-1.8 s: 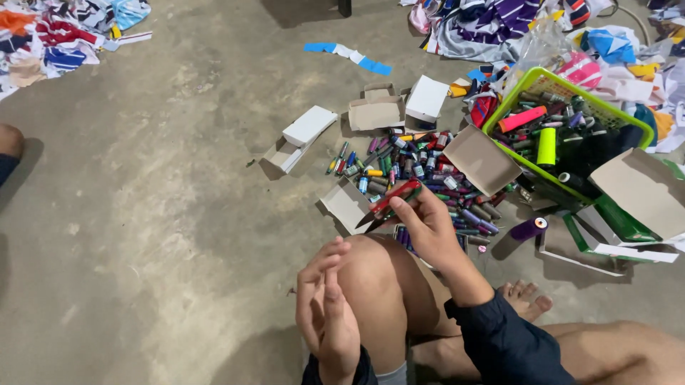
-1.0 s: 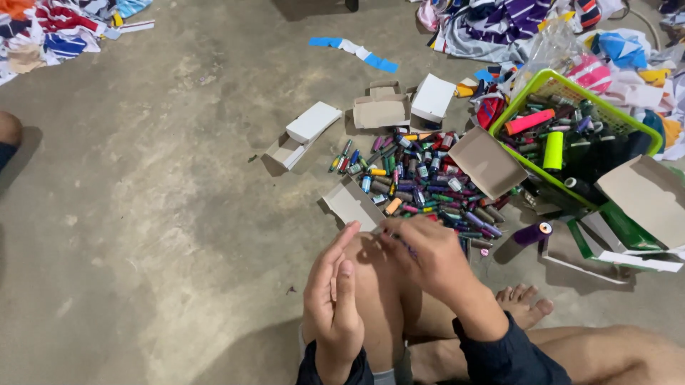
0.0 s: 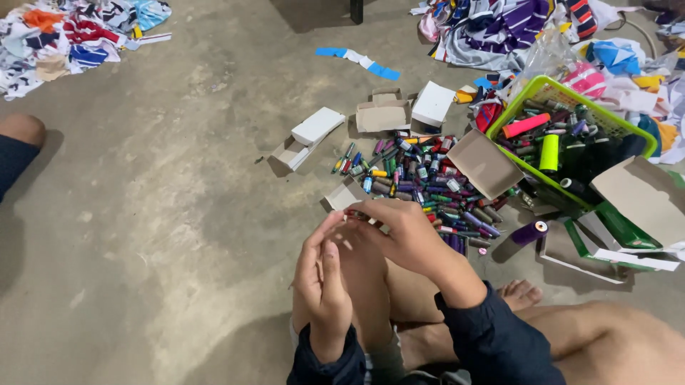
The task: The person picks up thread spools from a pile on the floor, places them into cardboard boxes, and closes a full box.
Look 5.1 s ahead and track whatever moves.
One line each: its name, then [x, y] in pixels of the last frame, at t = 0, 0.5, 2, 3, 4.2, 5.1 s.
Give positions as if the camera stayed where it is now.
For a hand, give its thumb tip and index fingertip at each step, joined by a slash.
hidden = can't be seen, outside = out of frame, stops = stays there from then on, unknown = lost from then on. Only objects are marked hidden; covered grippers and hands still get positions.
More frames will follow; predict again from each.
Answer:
red-handled thread snips: [362, 217] [518, 207] [483, 203] [495, 233] [507, 239] [497, 240]
left hand: [328, 245]/[336, 215] [389, 237]/[398, 226] [454, 275]/[454, 260] [399, 222]/[400, 216] [418, 242]/[417, 234] [401, 230]/[404, 228]
right hand: [354, 223]/[349, 213] [520, 212]/[525, 243] [489, 210]/[479, 200] [489, 244]/[495, 250] [498, 244]/[496, 245] [496, 249]/[495, 253]

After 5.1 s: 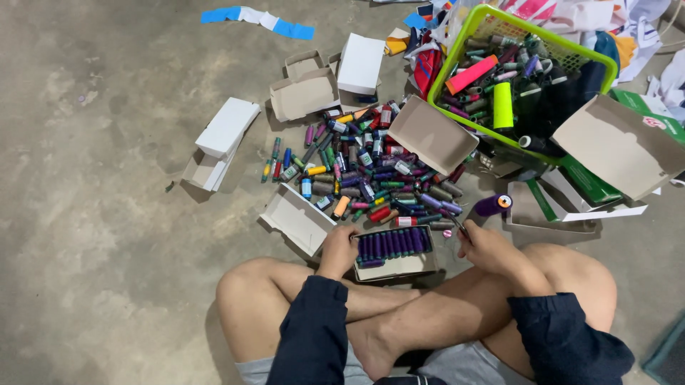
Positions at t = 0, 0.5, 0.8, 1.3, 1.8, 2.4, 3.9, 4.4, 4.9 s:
red-handled thread snips: [461, 228] [460, 233] [462, 235] [439, 211] [415, 196] [407, 191] [334, 254] [246, 266] [249, 268]
purple thread spool with green core: hidden hidden hidden hidden hidden hidden [295, 275] [210, 312] [210, 312]
left hand: [356, 238]/[359, 233] [364, 235]/[365, 228] [384, 217]/[386, 213] [359, 221]/[367, 218] [349, 142]/[352, 144] [358, 126]/[350, 136] [300, 277]/[302, 266] [204, 316]/[215, 303] [205, 314]/[214, 301]
right hand: [462, 239]/[462, 242] [465, 242]/[460, 244] [466, 239]/[457, 235] [434, 216]/[435, 226] [402, 197]/[407, 207] [397, 195]/[400, 199] [308, 275]/[307, 262] [239, 274]/[242, 260] [238, 275]/[240, 263]

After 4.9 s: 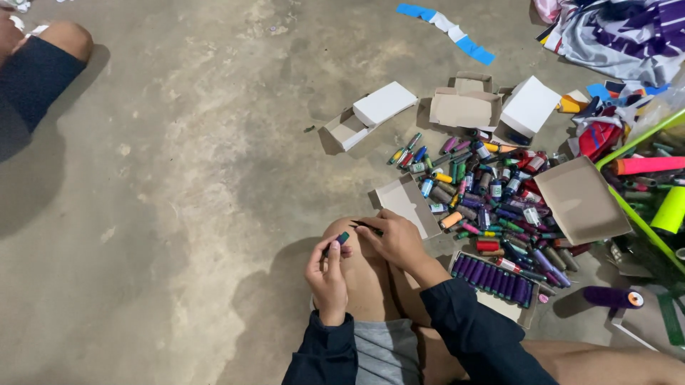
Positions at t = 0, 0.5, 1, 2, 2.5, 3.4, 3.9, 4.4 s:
red-handled thread snips: [368, 227] [370, 227] [370, 228] [601, 286] [559, 278] [494, 288] [509, 283] [546, 228]
purple thread spool with green core: [336, 244] [337, 244] [336, 241] [535, 260] [519, 263] [483, 293] [488, 289] [488, 289]
left hand: [334, 243]/[340, 237] [334, 242]/[340, 237] [332, 241]/[339, 235] [534, 269]/[541, 255] [517, 268]/[526, 258] [449, 263]/[444, 254] [458, 257]/[455, 243] [487, 206]/[494, 208]
right hand: [359, 228]/[360, 219] [359, 228]/[359, 220] [361, 229]/[360, 220] [574, 278]/[571, 283] [533, 270]/[532, 266] [491, 303]/[496, 290] [504, 293]/[509, 286] [531, 228]/[528, 223]

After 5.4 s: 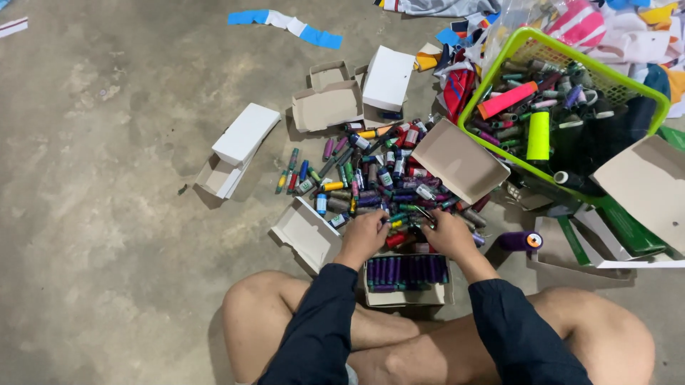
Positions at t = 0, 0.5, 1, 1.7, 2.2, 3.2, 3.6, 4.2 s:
red-handled thread snips: [426, 217] [451, 208] [519, 203] [463, 222] [441, 217] [474, 214] [451, 207] [426, 210]
left hand: [388, 227]/[388, 219] [384, 215]/[392, 212] [386, 221]/[394, 213] [396, 242]/[395, 235] [390, 230]/[391, 228] [387, 226]/[390, 225] [364, 224]/[367, 217] [373, 225]/[385, 212]
right hand: [422, 225]/[428, 218] [442, 206]/[441, 211] [503, 194]/[488, 201] [465, 233]/[469, 237] [435, 220]/[432, 214] [458, 203]/[453, 217] [438, 209]/[453, 224] [419, 215]/[414, 200]

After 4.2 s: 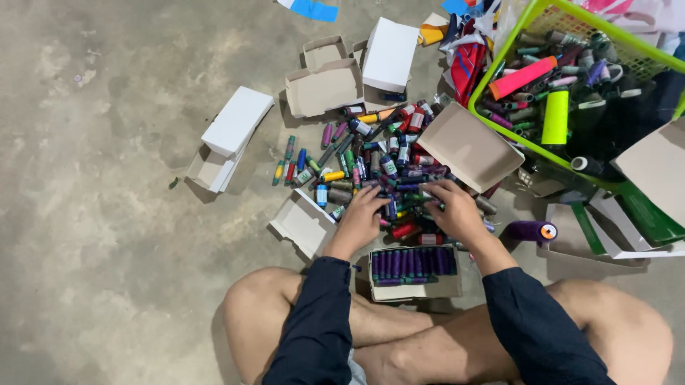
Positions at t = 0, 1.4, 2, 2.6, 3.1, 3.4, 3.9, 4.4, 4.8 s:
red-handled thread snips: [433, 198] [476, 172] [494, 172] [484, 174] [473, 173] [473, 172] [462, 171] stops
empty brown cardboard tray: [470, 147] [416, 150] [345, 165] [348, 172] [344, 177] stops
purple thread spool with green core: hidden hidden hidden hidden hidden hidden [431, 108] [415, 126] [407, 160]
left hand: [378, 216]/[390, 202] [384, 190]/[357, 168] [343, 184]/[311, 186] [370, 200]/[365, 180] [371, 201]/[372, 192] [402, 180]/[404, 170] [424, 113]/[426, 108] [423, 129]/[417, 126] [400, 167]/[403, 158]
right hand: [426, 203]/[421, 187] [456, 172]/[458, 177] [484, 171]/[486, 166] [471, 173]/[484, 165] [462, 178]/[476, 170] [462, 169]/[469, 164] [443, 170]/[449, 169] [447, 173]/[448, 170] [442, 170]/[444, 169]

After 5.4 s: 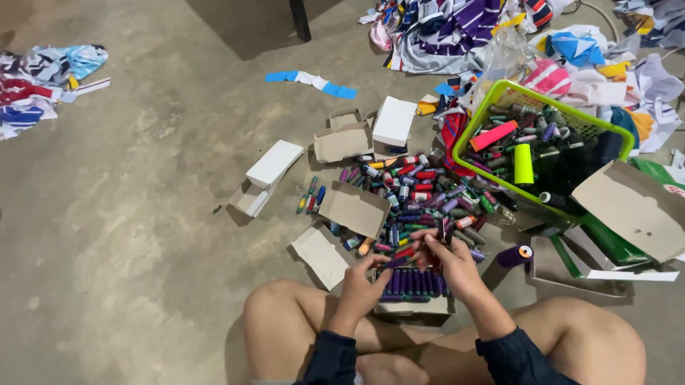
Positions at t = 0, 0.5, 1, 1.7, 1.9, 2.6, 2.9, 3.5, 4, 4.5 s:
red-handled thread snips: [445, 232] [448, 236] [437, 238] [420, 240] stops
left hand: [389, 271]/[391, 261] [392, 264]/[393, 256] [389, 260]/[388, 253] [399, 271]/[401, 262] [398, 267]/[402, 263] [400, 266]/[392, 243] [403, 268]/[401, 258] [391, 259]/[389, 254] stops
right hand: [428, 236]/[414, 236] [442, 257]/[454, 222] [423, 256]/[421, 238] [408, 271]/[404, 260] [407, 272]/[399, 264] [412, 264]/[405, 260] [410, 262]/[405, 257] [464, 234]/[430, 230] unknown

